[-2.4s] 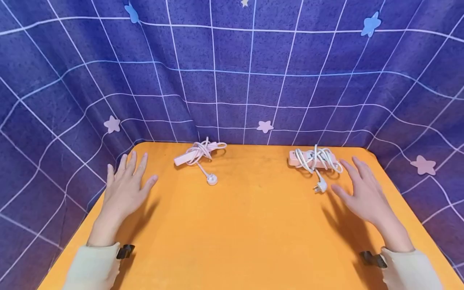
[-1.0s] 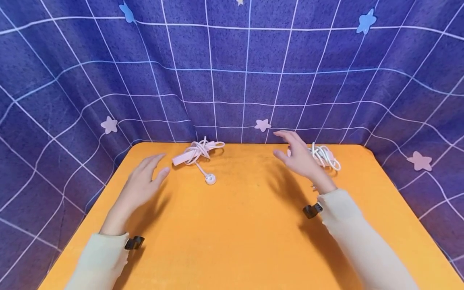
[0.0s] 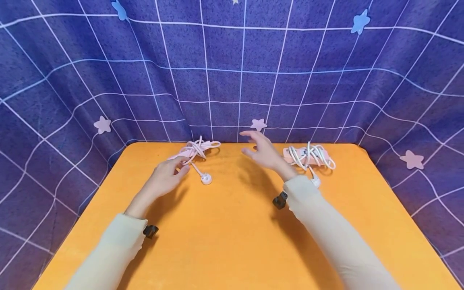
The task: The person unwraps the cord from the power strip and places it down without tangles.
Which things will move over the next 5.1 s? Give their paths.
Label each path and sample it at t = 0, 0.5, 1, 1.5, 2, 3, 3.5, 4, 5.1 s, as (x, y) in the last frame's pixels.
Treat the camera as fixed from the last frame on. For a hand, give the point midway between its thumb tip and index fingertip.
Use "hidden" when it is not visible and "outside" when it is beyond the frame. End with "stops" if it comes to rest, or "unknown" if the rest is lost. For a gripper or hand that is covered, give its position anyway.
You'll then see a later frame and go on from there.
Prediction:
left hand: (185, 162) (190, 166) (194, 168) (197, 168) (197, 168) (195, 170) (195, 170) (194, 170) (196, 173)
right hand: (236, 142) (228, 144) (221, 144) (215, 138) (210, 139) (206, 146) (201, 150) stops

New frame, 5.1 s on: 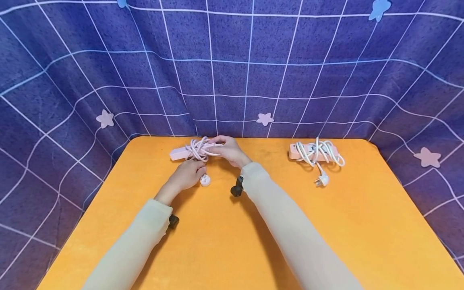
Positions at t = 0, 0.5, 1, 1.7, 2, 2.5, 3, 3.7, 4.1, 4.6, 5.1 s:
pale pink power strip with cord: (195, 151) (203, 142) (212, 133) (235, 134) (242, 137) (244, 141) (244, 144) (244, 147) (244, 148) (245, 146) (248, 145)
left hand: (201, 170) (197, 169) (203, 159) (217, 157) (223, 158) (223, 161) (222, 160) (213, 155) (208, 150) (204, 144) (203, 143)
right hand: (203, 147) (212, 140) (227, 133) (255, 141) (262, 145) (264, 148) (266, 148) stops

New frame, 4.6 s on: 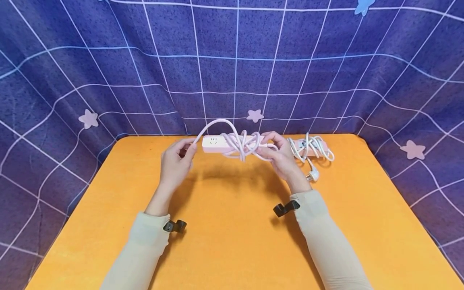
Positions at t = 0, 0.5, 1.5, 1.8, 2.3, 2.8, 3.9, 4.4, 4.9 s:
left hand: (192, 142) (191, 142) (189, 163) (191, 171) (191, 186) (189, 193) (199, 190) (220, 181) (224, 181)

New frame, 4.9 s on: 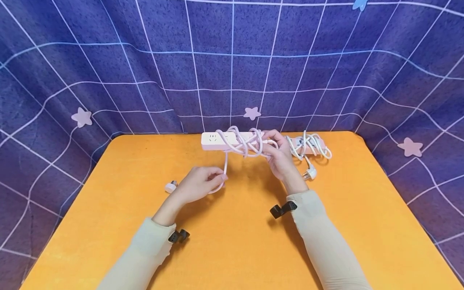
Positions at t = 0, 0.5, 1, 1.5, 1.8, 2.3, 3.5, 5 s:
left hand: (221, 180) (221, 177) (220, 177) (216, 172) (212, 168) (205, 160) (187, 144) (165, 150)

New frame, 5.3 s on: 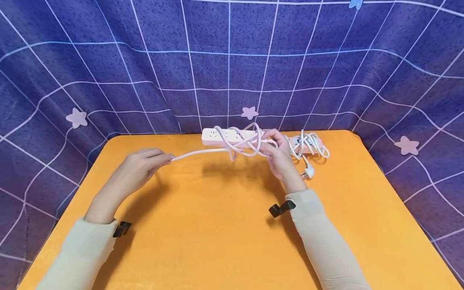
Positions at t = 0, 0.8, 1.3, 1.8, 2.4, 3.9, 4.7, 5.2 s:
left hand: (164, 161) (166, 198) (164, 203) (189, 176) (211, 166) (201, 159) (183, 137) (176, 123)

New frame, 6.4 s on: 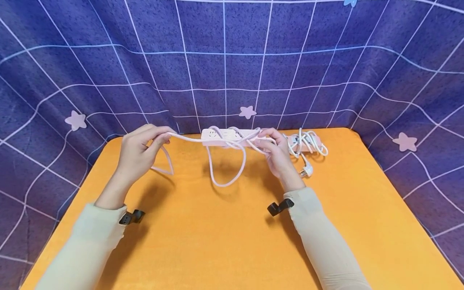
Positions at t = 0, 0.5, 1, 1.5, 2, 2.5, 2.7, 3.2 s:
left hand: (167, 135) (168, 146) (158, 170) (145, 180) (164, 222) (146, 229) (143, 227) (156, 215)

